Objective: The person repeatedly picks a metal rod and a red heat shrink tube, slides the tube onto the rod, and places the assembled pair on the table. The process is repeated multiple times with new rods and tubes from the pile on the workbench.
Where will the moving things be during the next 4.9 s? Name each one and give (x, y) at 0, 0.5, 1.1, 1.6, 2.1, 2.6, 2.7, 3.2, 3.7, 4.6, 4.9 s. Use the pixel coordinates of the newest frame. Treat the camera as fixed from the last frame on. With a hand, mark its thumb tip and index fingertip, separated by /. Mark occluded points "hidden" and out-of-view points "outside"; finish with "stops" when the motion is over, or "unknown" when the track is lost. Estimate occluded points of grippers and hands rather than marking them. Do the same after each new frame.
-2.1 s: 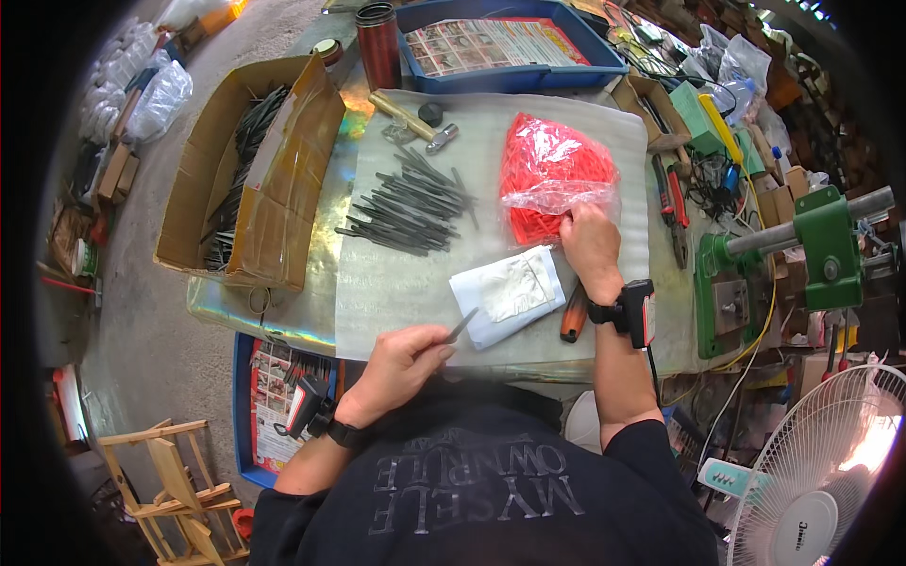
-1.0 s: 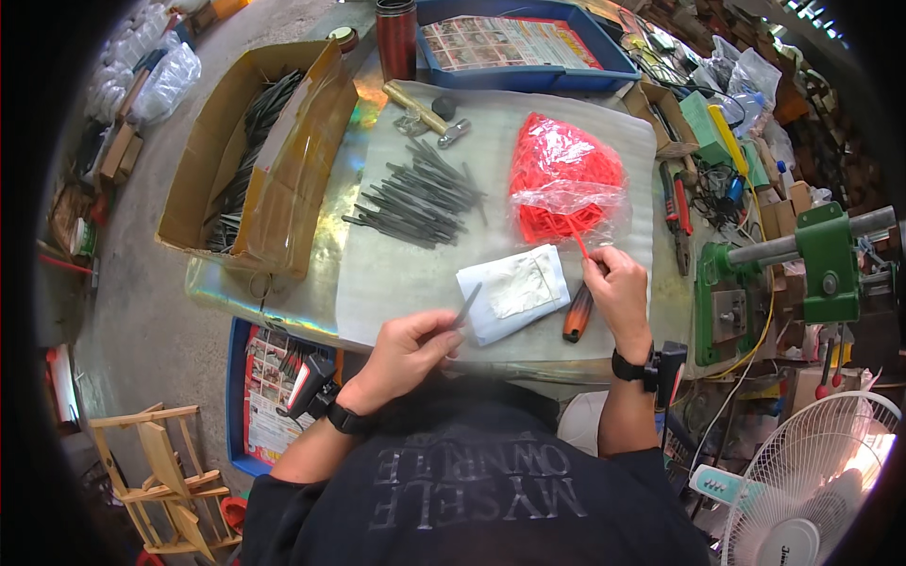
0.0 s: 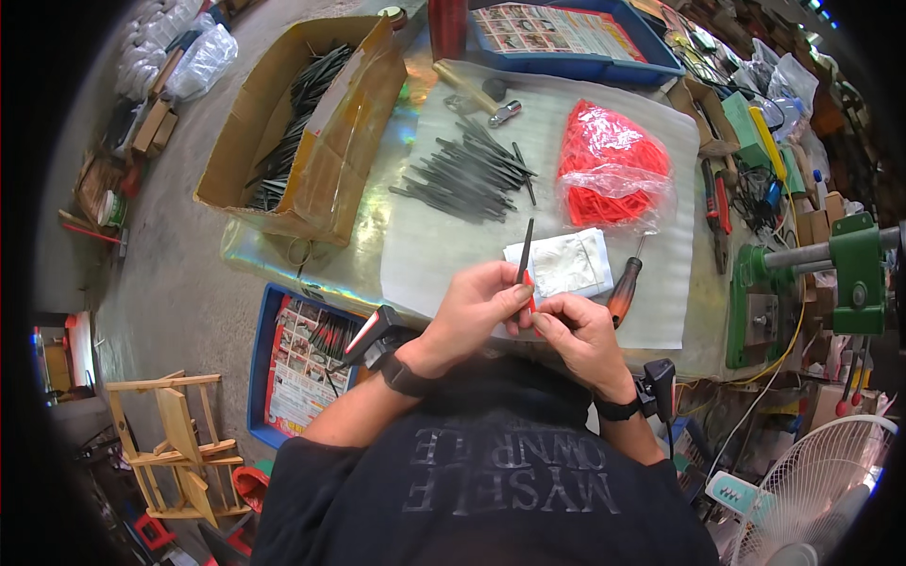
dark metal rod: (524, 258) (525, 269) (535, 280) (536, 285) (546, 296) (560, 302) (559, 301) (557, 265) (544, 249) (550, 266) (547, 282)
red heat shrink tube: (529, 291) (541, 290) (541, 292) (540, 291) (543, 308) (554, 309) (552, 304) (557, 265) (545, 249) (551, 267) (549, 282)
orange and black screwdriver: (628, 277) (628, 277) (628, 277) (628, 277) (628, 277) (628, 277) (628, 277) (629, 280) (619, 293) (631, 327) (672, 293)
white folded paper pad: (562, 269) (562, 269) (562, 269) (562, 269) (562, 269) (562, 269) (562, 269) (562, 269) (562, 275) (553, 288) (553, 286)
left hand: (527, 288)/(533, 288) (527, 303)/(544, 284) (536, 312)/(549, 281) (535, 315)/(546, 283) (535, 323)/(543, 281) (528, 332)/(532, 325) (524, 322)/(527, 315) (522, 276)/(523, 271) (514, 265)/(513, 258) (513, 269)/(517, 261) (506, 285)/(514, 281)
right hand: (538, 319)/(533, 316) (542, 301)/(535, 304) (543, 298)/(535, 299) (540, 298)/(538, 300) (557, 286)/(544, 279) (574, 281)/(572, 290) (577, 285)/(572, 292) (622, 281)/(640, 262) (619, 297)/(619, 270) (627, 333)/(639, 301) (672, 286)/(685, 265)

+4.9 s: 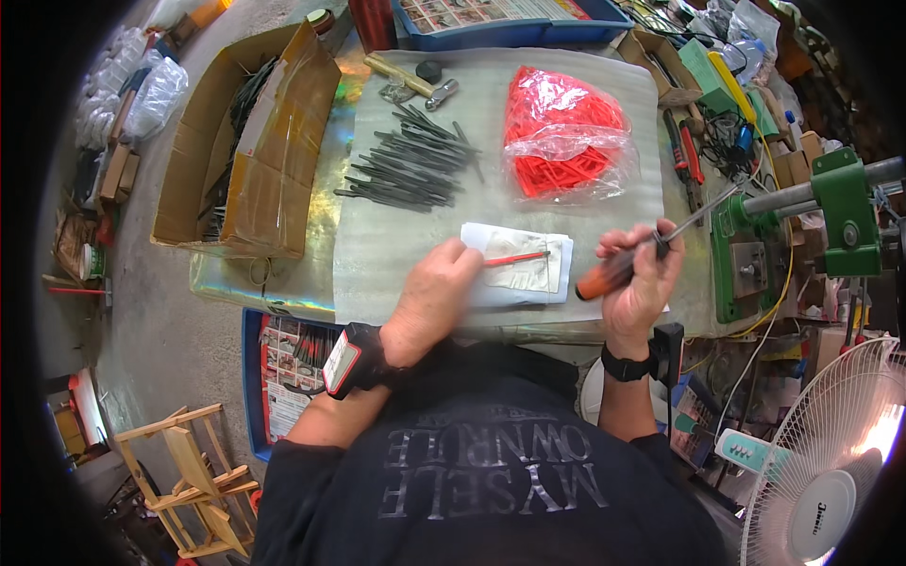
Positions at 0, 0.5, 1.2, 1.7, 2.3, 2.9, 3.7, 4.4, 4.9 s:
dark metal rod: (510, 260) (512, 261) (508, 260) (509, 260) (501, 261) (495, 263) (401, 246) stops
red heat shrink tube: (511, 260) (511, 260) (509, 260) (511, 260) (502, 261) (495, 263) (401, 246) stops
dark metal rod: hidden hidden hidden hidden hidden hidden hidden (393, 212) (451, 244)
orange and black screwdriver: (637, 256) (624, 237) (588, 224) (594, 233) (543, 231) (489, 250) (612, 263) stops
left hand: (465, 271)/(473, 265) (462, 275)/(471, 267) (467, 273)/(472, 266) (470, 274)/(475, 268) (478, 267)/(477, 265) (481, 269)/(480, 264) (370, 233)/(372, 223) (380, 222)/(384, 215) (432, 277)/(440, 259)
right hand: (642, 247)/(653, 222) (595, 207)/(609, 214) (557, 206)/(571, 213) (552, 211)/(571, 217) (534, 211)/(552, 219) (509, 228)/(524, 238) (620, 252)/(626, 230) (621, 247)/(633, 236) (574, 170)/(578, 162)

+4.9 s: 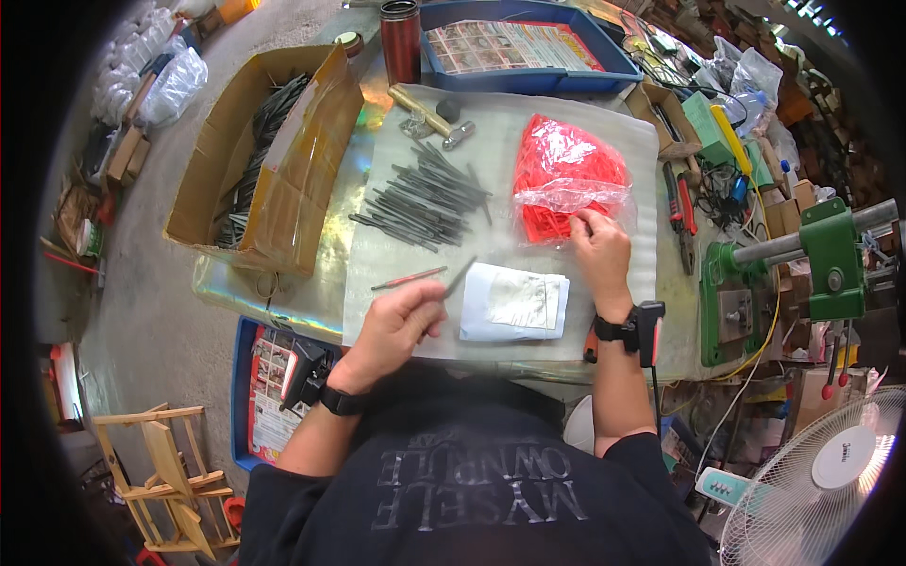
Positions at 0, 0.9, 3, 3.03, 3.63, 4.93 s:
dark metal rod: (457, 280) (476, 252) (514, 302) (515, 302) (505, 289) (511, 298)
red heat shrink tube: hidden (530, 285) (515, 303) (516, 303) (504, 290) (514, 298)
orange and black screwdriver: (593, 337) (593, 337) (593, 337) (593, 337) (605, 310) (587, 264)
left hand: (437, 310)/(446, 294) (490, 295)/(496, 275) (512, 344)/(519, 292) (512, 345)/(518, 293) (481, 323)/(485, 308) (470, 309)/(475, 306)
right hand: (576, 219)/(580, 211) (550, 311)/(552, 304) (513, 313)/(504, 312) (515, 313)/(505, 312) (592, 292)/(606, 279) (563, 238)/(577, 244)

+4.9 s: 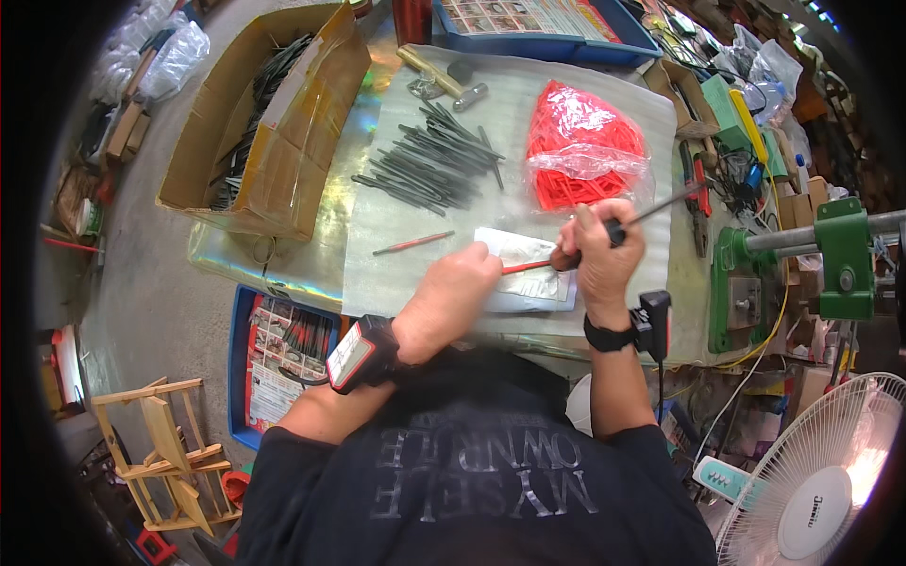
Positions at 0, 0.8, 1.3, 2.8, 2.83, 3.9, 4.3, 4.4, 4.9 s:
dark metal rod: (521, 267) (516, 267) (502, 268) (405, 250) (400, 252) (406, 263) stops
red heat shrink tube: (524, 267) (524, 266) (512, 268) (433, 246) (428, 247) (418, 257) stops
dark metal rod: hidden hidden hidden hidden hidden (442, 227) (507, 286) (517, 281) (469, 259)
orange and black screwdriver: (606, 235) (616, 259) (574, 238) (619, 267) (619, 268) (607, 287) (611, 300) stops
left hand: (477, 277)/(483, 275) (487, 276)/(490, 276) (491, 274)/(490, 272) (398, 258)/(396, 254) (389, 259)/(388, 255) (423, 232)/(424, 227) (497, 294)/(500, 273) (502, 292)/(508, 271) (481, 266)/(491, 267)
right hand: (581, 205)/(596, 213) (577, 231)/(593, 236) (543, 222)/(559, 226) (626, 247)/(627, 233) (628, 249)/(628, 234) (621, 264)/(624, 249) (543, 281)/(538, 276) (542, 282)/(535, 280) (571, 202)/(577, 198)

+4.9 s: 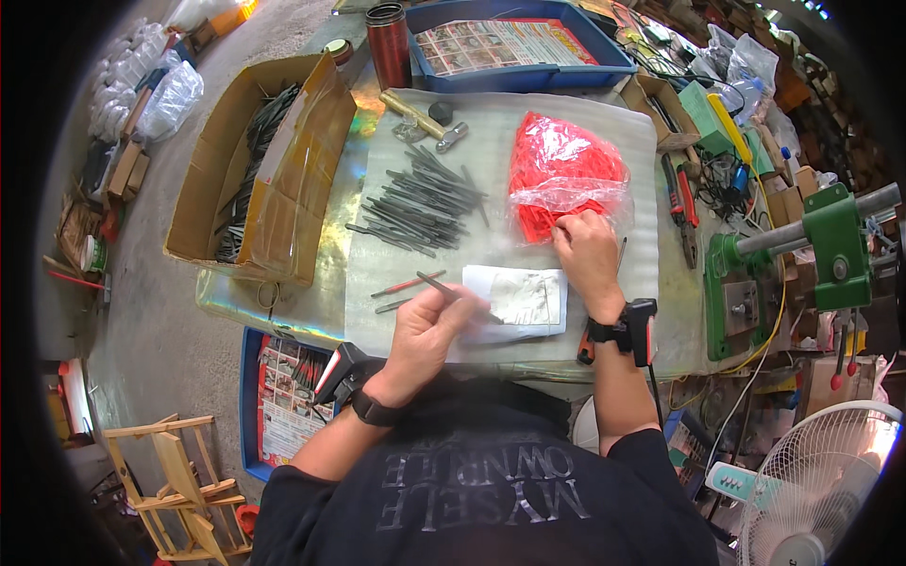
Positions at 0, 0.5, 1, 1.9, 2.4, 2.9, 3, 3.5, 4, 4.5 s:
dark metal rod: (459, 297) (449, 287) (455, 271) (468, 283) (484, 296) (487, 299) (488, 300) (495, 304) (525, 298) (518, 290)
red heat shrink tube: hidden hidden (540, 269) (510, 292) (491, 298) (494, 300) (493, 301) (496, 304) (522, 302) (518, 290)
orange and black screwdriver: (590, 334) (590, 334) (590, 334) (590, 334) (590, 334) (590, 334) (590, 334) (590, 334) (590, 334) (602, 311)
left hand: (469, 302)/(480, 302) (458, 303)/(471, 298) (471, 300)/(476, 277) (483, 315)/(490, 280) (497, 331)/(502, 284) (503, 331)/(508, 291) (504, 332)/(509, 293) (503, 339)/(509, 291) (505, 342)/(509, 314) (477, 306)/(478, 297)
right hand: (556, 231)/(562, 226) (557, 233)/(562, 233) (553, 292)/(555, 290) (508, 309)/(504, 304) (496, 311)/(492, 309) (497, 315)/(494, 313) (496, 315)/(493, 313) (497, 321)/(493, 320) (514, 307)/(510, 297) (596, 301)/(622, 276)

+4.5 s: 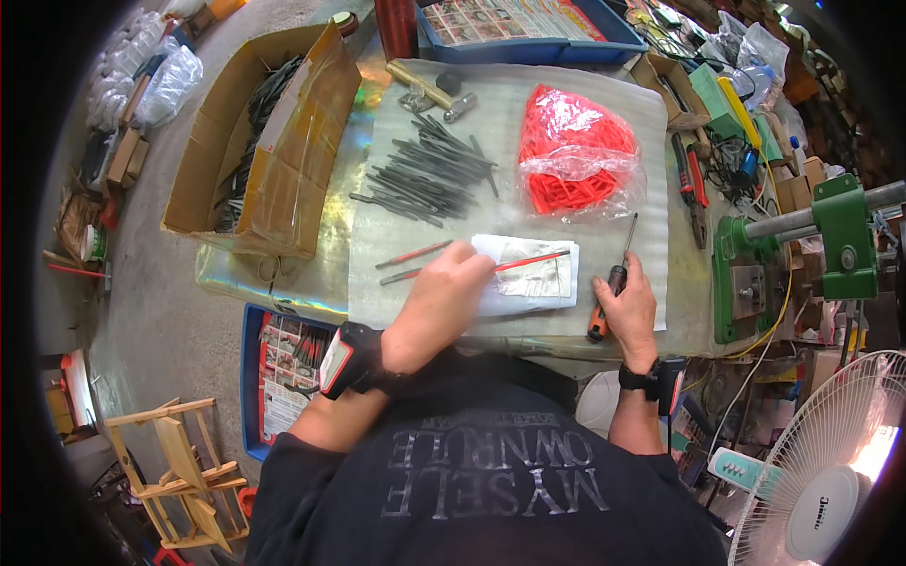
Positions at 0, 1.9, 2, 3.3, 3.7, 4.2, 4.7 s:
dark metal rod: (528, 262) (507, 268) (506, 268) hidden (430, 261) (378, 280) (378, 280)
red heat shrink tube: (528, 262) (521, 267) (522, 267) hidden (465, 251) (421, 267) (421, 267)
orange and black screwdriver: (613, 286) (582, 236) (584, 237) (538, 247) (629, 262) (627, 282) (624, 278)
left hand: (485, 277)/(486, 268) (492, 277)/(493, 275) (494, 277)/(494, 275) (491, 273)/(492, 274) (418, 266)/(418, 262) (379, 232)/(379, 222) (375, 223)/(376, 217)
right hand: (605, 277)/(631, 253) (539, 226)/(554, 230) (540, 227)/(554, 230) (508, 237)/(526, 232) (617, 244)/(625, 234) (623, 268)/(636, 256) (628, 265)/(638, 257)

